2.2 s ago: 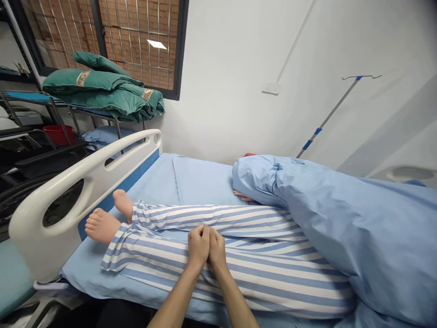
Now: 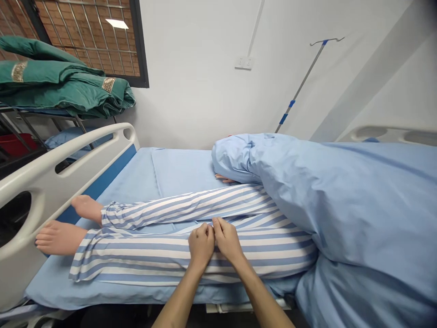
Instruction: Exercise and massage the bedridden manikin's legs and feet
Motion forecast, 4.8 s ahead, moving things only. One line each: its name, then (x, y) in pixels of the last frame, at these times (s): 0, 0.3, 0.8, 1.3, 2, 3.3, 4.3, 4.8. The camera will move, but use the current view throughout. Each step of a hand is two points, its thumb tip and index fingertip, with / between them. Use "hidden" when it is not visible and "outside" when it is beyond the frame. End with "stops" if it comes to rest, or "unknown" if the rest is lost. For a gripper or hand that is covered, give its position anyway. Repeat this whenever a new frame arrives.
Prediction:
left hand: (208, 227)/(211, 236) (212, 225)/(213, 237) (219, 226)/(222, 239) (231, 223)/(232, 237) (245, 223)/(245, 236) (263, 224)/(265, 237) (276, 231)/(282, 243) (162, 213)/(161, 227)
right hand: (212, 221)/(214, 234) (218, 223)/(217, 236) (225, 222)/(225, 234) (237, 220)/(236, 231) (252, 220)/(253, 234) (271, 222)/(272, 235) (290, 223)/(288, 234) unknown

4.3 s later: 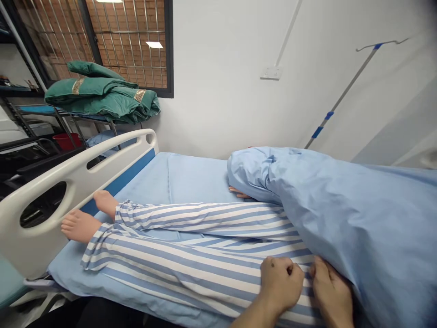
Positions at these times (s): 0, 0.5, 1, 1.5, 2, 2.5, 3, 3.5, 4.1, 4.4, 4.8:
left hand: (294, 266)/(301, 283) (168, 219)/(164, 233) (135, 224)/(132, 233) (130, 223)/(134, 226) (121, 213)/(119, 225) (134, 225)/(139, 224) (134, 216)/(134, 228) (143, 224)/(148, 227) (147, 222)/(151, 230) (150, 226)/(154, 227) (153, 223)/(157, 229)

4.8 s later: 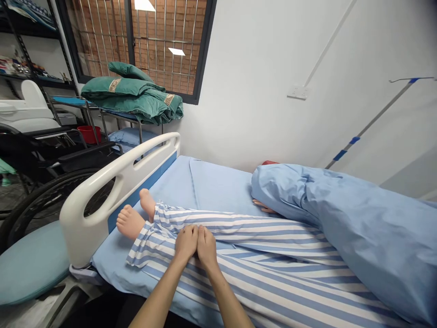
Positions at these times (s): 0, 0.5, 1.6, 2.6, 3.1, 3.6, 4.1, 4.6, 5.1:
left hand: (196, 226)/(199, 233) (201, 230)/(202, 234) (212, 233)/(213, 238) (228, 242)/(227, 248) (240, 241)/(242, 252) (242, 246)/(243, 257) (266, 252)/(269, 265) (283, 256)/(284, 270) (295, 264)/(298, 278)
right hand: (202, 225)/(195, 234) (207, 223)/(203, 234) (218, 230)/(216, 241) (235, 242)/(232, 251) (249, 239)/(243, 250) (262, 246)/(261, 262) (278, 245)/(274, 259) (292, 259)/(287, 271) (305, 262)/(304, 275)

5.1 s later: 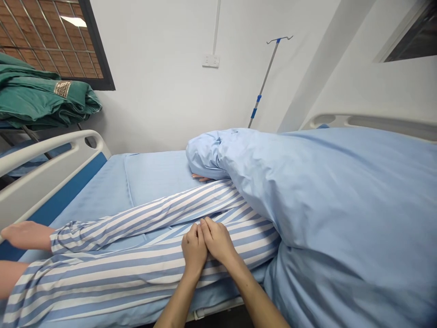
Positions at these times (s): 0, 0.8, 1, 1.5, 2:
left hand: (199, 226)/(202, 237) (216, 222)/(219, 232) (218, 221)/(221, 233) (225, 218)/(228, 229) (232, 215)/(238, 225)
right hand: (202, 221)/(204, 232) (221, 217)/(221, 228) (224, 216)/(225, 229) (228, 214)/(229, 225) (238, 212)/(236, 223)

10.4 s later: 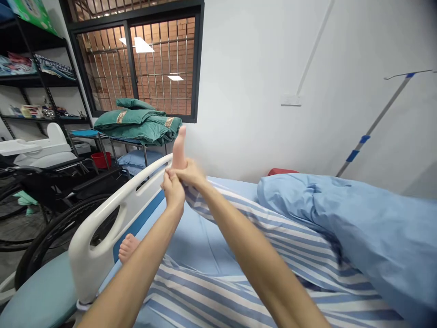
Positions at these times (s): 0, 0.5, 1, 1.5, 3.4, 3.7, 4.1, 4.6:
manikin leg in striped pajamas: (249, 216) (227, 237) (227, 240) (226, 245) stops
manikin leg in striped pajamas: (218, 304) (218, 304) (218, 304) (200, 283) (217, 322) (206, 301) (205, 298) (209, 302)
left hand: (171, 169)/(175, 169) (160, 226)/(164, 226) (161, 228)/(165, 229) (146, 264)/(147, 260) (145, 239)/(143, 207) (141, 285)/(142, 257) (142, 289)/(143, 266) (143, 248)/(141, 221)
right hand: (170, 170)/(180, 167) (156, 227)/(166, 218) (157, 230)/(164, 222) (141, 255)/(145, 240) (135, 227)/(152, 200) (133, 283)/(142, 255) (137, 286)/(143, 260) (133, 246)/(147, 218)

